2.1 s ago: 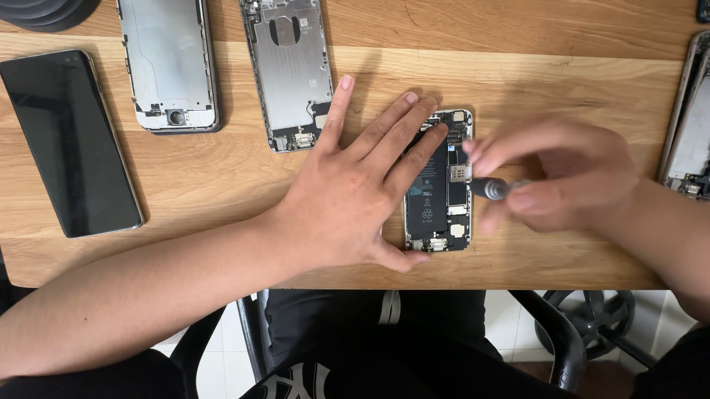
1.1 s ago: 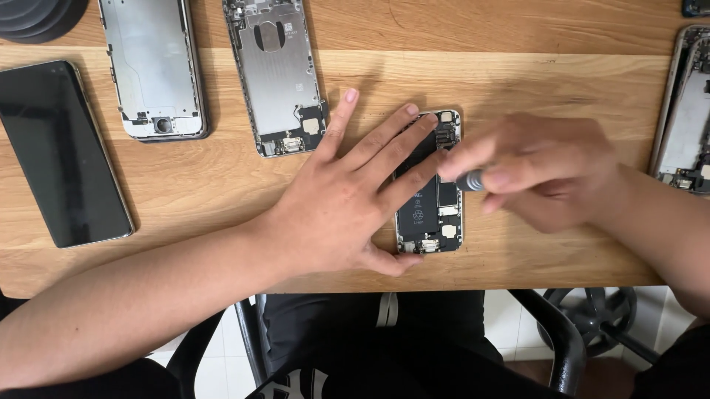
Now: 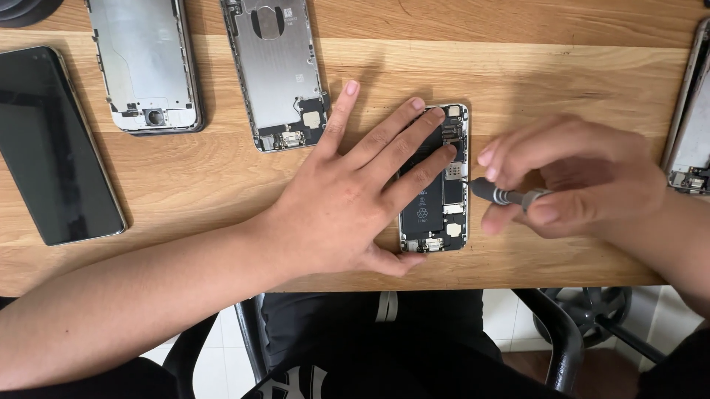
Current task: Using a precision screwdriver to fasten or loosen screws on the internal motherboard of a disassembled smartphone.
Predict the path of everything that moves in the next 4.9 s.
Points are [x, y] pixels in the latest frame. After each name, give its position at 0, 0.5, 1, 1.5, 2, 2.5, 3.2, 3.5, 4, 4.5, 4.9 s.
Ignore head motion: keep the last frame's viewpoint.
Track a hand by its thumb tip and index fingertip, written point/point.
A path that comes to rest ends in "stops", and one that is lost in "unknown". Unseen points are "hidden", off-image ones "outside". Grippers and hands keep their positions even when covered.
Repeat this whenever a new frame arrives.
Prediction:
gray precision screwdriver: [501, 196] [508, 198] [501, 180] [499, 168] [485, 169] [507, 168] [469, 208] [495, 235] [472, 223] [472, 218] [464, 216]
left hand: [428, 264]/[453, 150] [429, 262]/[452, 150] [434, 262]/[454, 147] [433, 264]/[457, 146] [427, 265]/[452, 148] [455, 203]/[450, 190] [432, 193]/[430, 191] [424, 205]/[451, 198] [413, 215]/[452, 204] [415, 212]/[455, 200] [421, 213]/[451, 201]
right hand: [507, 221]/[521, 201] [529, 226]/[517, 219] [505, 211]/[532, 188] [522, 137]/[530, 162] [475, 179]/[495, 160] [472, 212]/[563, 141] [472, 226]/[474, 207] [501, 265]/[480, 238] [483, 258]/[485, 245] [486, 201]/[492, 229] [475, 239]/[478, 218]

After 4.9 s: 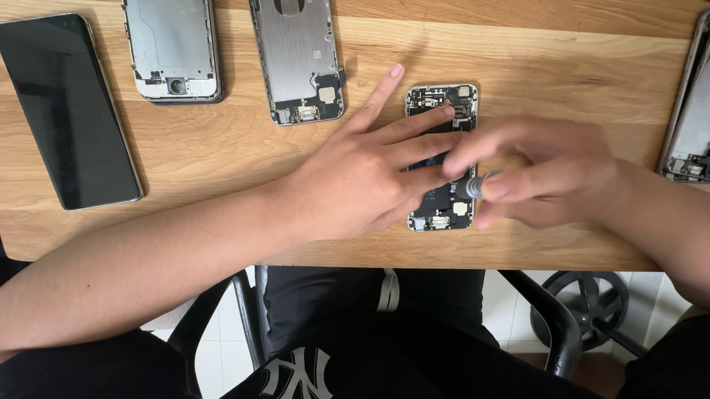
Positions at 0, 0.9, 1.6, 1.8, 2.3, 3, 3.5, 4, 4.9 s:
gray precision screwdriver: [475, 187] [517, 154] [493, 178] [492, 179] [498, 181] [510, 193] [494, 181] [490, 186] [501, 183]
left hand: [431, 190]/[460, 177] [456, 173]/[455, 170] [439, 251]/[472, 148] [434, 254]/[473, 149] unknown
right hand: [484, 212]/[489, 186] [496, 181]/[556, 135] [476, 195]/[503, 181] [479, 197]/[503, 183] [481, 202]/[507, 184] [513, 190]/[519, 206] [487, 222]/[510, 192] [512, 158]/[512, 189] [501, 169]/[516, 189]

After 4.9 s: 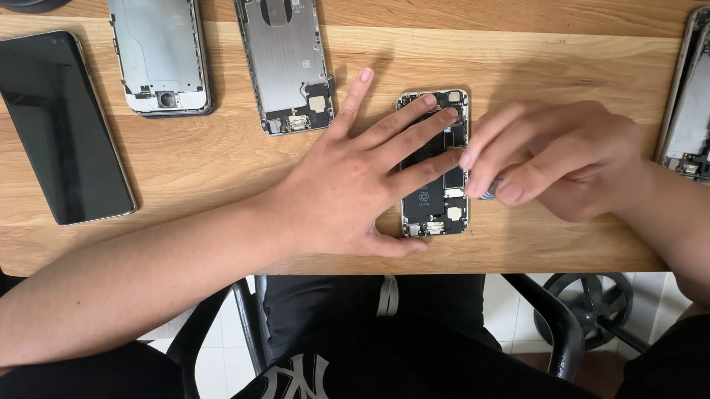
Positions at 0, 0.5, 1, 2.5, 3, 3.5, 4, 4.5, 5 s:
gray precision screwdriver: [490, 190] [508, 148] [484, 170] [467, 200] [482, 222] [466, 209] [474, 201] [465, 198] [465, 200]
left hand: [429, 251]/[463, 156] [446, 250]/[472, 158] [438, 238]/[455, 155] [434, 170]/[425, 165] [426, 196]/[447, 185] [429, 192]/[448, 182] [429, 192]/[451, 181] [426, 195]/[452, 184] [425, 193]/[448, 179]
right hand: [491, 175]/[505, 195] [508, 179]/[545, 114] [478, 198]/[492, 152] [459, 222]/[472, 203] [466, 235]/[481, 242] [487, 223]/[478, 216] [470, 217]/[495, 202] [488, 235]/[479, 195] [469, 206]/[474, 202]

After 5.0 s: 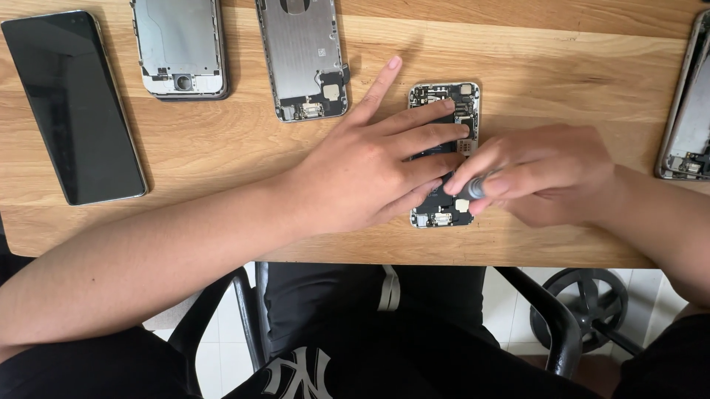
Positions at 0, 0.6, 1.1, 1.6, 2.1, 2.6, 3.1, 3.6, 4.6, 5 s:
gray precision screwdriver: [476, 188] [480, 182] [484, 176] [525, 133] [508, 168] [493, 179] [500, 194] [507, 189] [499, 179] [494, 182]
left hand: [435, 183]/[458, 169] [438, 185]/[458, 169] [439, 183]/[461, 169] [468, 187]/[468, 163] [447, 163]/[443, 166] [446, 177]/[462, 166] [435, 190]/[456, 183] stops
right hand: [478, 196]/[487, 188] [481, 193]/[494, 172] [479, 198]/[494, 165] [490, 162]/[590, 108] [488, 189]/[522, 158] [480, 197]/[502, 177] [488, 233]/[505, 209] [501, 225]/[523, 202] [505, 224]/[517, 178] [492, 209]/[513, 186]

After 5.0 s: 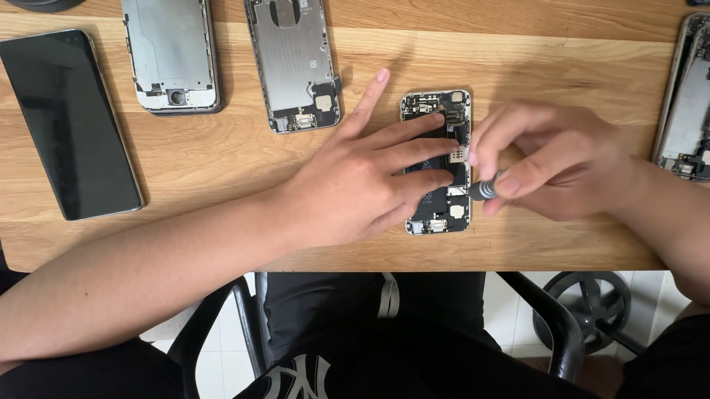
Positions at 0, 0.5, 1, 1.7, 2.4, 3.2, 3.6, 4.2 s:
gray precision screwdriver: [486, 190] [479, 188] [496, 152] [464, 206] [457, 221] [465, 223] [458, 225] [457, 222]
left hand: [430, 194]/[449, 185] [428, 194]/[446, 187] [454, 210]/[458, 177] [438, 170]/[445, 161] [437, 187]/[453, 156] [439, 183]/[451, 152] [437, 183]/[452, 150] [436, 182]/[448, 155]
right hand: [485, 216]/[504, 194] [494, 212]/[490, 183] [474, 187]/[527, 124] [474, 222]/[481, 201] [443, 245]/[461, 234] [476, 215]/[477, 234] [466, 251]/[471, 242] [474, 229]/[475, 235]

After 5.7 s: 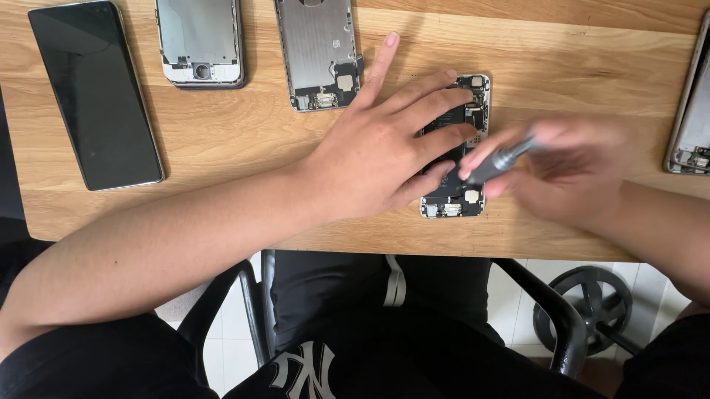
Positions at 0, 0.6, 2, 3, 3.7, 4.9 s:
gray precision screwdriver: [500, 161] [540, 120] [470, 218] [465, 209] [462, 205] [458, 185]
left hand: [455, 166]/[473, 134] [465, 157]/[462, 152] [463, 165]/[469, 128] stops
right hand: [487, 192]/[536, 133] [505, 123]/[614, 85] [460, 236]/[463, 232] [464, 239]/[478, 226] [478, 188]/[484, 211] [448, 206]/[464, 170]

